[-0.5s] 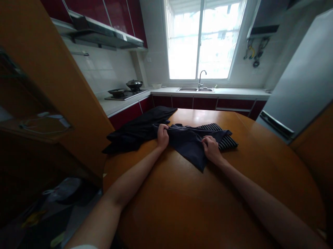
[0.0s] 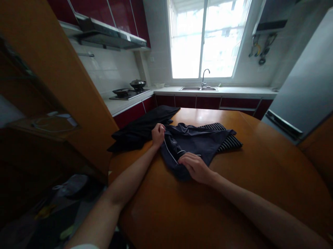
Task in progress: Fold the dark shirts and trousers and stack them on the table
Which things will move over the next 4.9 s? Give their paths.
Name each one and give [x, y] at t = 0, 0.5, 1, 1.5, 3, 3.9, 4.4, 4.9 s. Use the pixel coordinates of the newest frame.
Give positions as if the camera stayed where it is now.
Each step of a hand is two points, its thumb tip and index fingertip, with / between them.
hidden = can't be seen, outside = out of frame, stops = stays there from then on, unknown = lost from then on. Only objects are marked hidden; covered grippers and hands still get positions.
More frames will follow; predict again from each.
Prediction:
navy shirt with white piping: [191, 145] [191, 145] [192, 135] [174, 63] [163, 114] stops
black shirt with white stripes: [226, 140] [226, 140] [226, 140] [226, 140] [226, 140] [212, 133] [206, 149] [213, 154]
left hand: [162, 126]/[165, 129] [163, 159]/[162, 143] [159, 139]/[155, 139] [141, 30]/[146, 23] [171, 131]/[166, 130] [171, 132]/[167, 127] [186, 133]/[188, 133] [182, 128]/[184, 130]
right hand: [184, 164]/[178, 166] [192, 153]/[189, 154] [190, 161]/[184, 161] [191, 160]/[187, 162] [192, 155]/[187, 155] [206, 147]/[206, 147] [212, 136]/[215, 141] [260, 127]/[256, 123]

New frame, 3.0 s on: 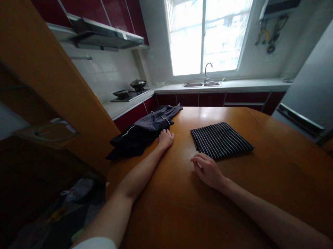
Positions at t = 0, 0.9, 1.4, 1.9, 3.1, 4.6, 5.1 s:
black shirt with white stripes: [220, 140] [219, 138] [210, 158] [219, 158] [212, 155] [171, 86] [150, 115]
left hand: [172, 133]/[168, 132] [172, 135]/[168, 129] [188, 137]/[191, 135] [184, 131]/[186, 133] [204, 152]/[207, 151] [143, 12]/[162, 23] [134, 120]/[136, 124]
right hand: [196, 163]/[190, 164] [212, 151]/[212, 152] [219, 142]/[223, 147] [276, 127]/[270, 122] [225, 140]/[226, 143] [191, 181]/[194, 187] [190, 178]/[193, 184]

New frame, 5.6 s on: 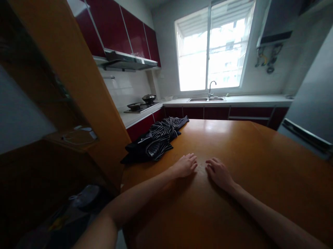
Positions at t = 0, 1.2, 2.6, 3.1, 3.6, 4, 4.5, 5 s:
black shirt with white stripes: [162, 134] [162, 134] [163, 134] [171, 134] [193, 148] [195, 147] [201, 146] [217, 155]
left hand: [195, 164]/[195, 157] [205, 153]/[207, 149] [168, 140]/[169, 136] [186, 143]/[189, 140] [228, 164]/[231, 164] [196, 148]/[195, 144] [205, 154]/[208, 151] [200, 146]/[199, 141]
right hand: [208, 166]/[206, 166] [223, 154]/[224, 150] [223, 155]/[224, 151] [223, 154]/[224, 151] [222, 153]/[222, 152] [211, 161]/[206, 151] [223, 161]/[218, 156] [247, 184]/[241, 181]

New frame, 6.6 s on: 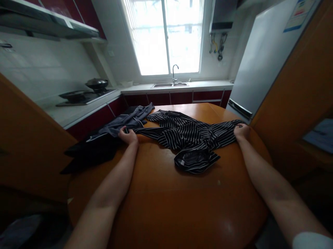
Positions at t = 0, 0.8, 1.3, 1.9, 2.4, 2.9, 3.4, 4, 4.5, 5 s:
black shirt with white stripes: [187, 135] [186, 134] [183, 136] [183, 135] [182, 130] [181, 130] [181, 130] [186, 149] [184, 153] [187, 164]
right hand: [237, 128]/[238, 125] [214, 132]/[212, 128] [215, 140]/[212, 139] [216, 147]/[214, 149] [208, 145]/[205, 143] [207, 149]/[204, 147] [201, 151]/[198, 150] [222, 195]/[224, 201] [215, 144]/[209, 140] [215, 137]/[216, 140]

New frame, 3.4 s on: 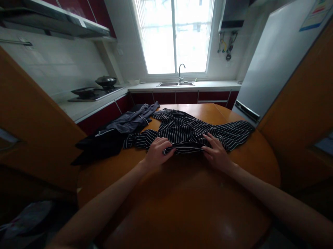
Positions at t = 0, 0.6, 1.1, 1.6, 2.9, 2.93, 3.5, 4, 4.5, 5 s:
black shirt with white stripes: [186, 130] [189, 149] [187, 153] [190, 165] [190, 153] [190, 153] [189, 154] [191, 163] stops
left hand: [174, 148]/[171, 150] [173, 207]/[181, 207] [155, 151]/[154, 150] [156, 146]/[150, 149] [169, 115]/[168, 111] [169, 116]/[169, 112] [157, 131]/[155, 129] [138, 163]/[139, 162] [167, 116]/[169, 115] [164, 119]/[161, 120]
right hand: [205, 152]/[202, 151] [224, 197]/[226, 204] [220, 145]/[213, 141] [219, 139]/[220, 142] unknown

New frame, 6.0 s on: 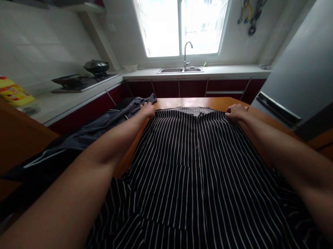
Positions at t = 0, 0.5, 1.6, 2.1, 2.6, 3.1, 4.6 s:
left hand: [155, 113]/[155, 110] [184, 109]/[179, 112] [195, 119]/[198, 113] [162, 114]/[159, 111] [156, 116]/[152, 112] [184, 161]/[182, 145] [155, 185]/[155, 181]
right hand: [225, 112]/[227, 113] [202, 114]/[207, 115] [201, 119]/[202, 115] [217, 117]/[221, 113] [214, 118]/[214, 114] [199, 150]/[200, 139] [221, 149]/[221, 141]

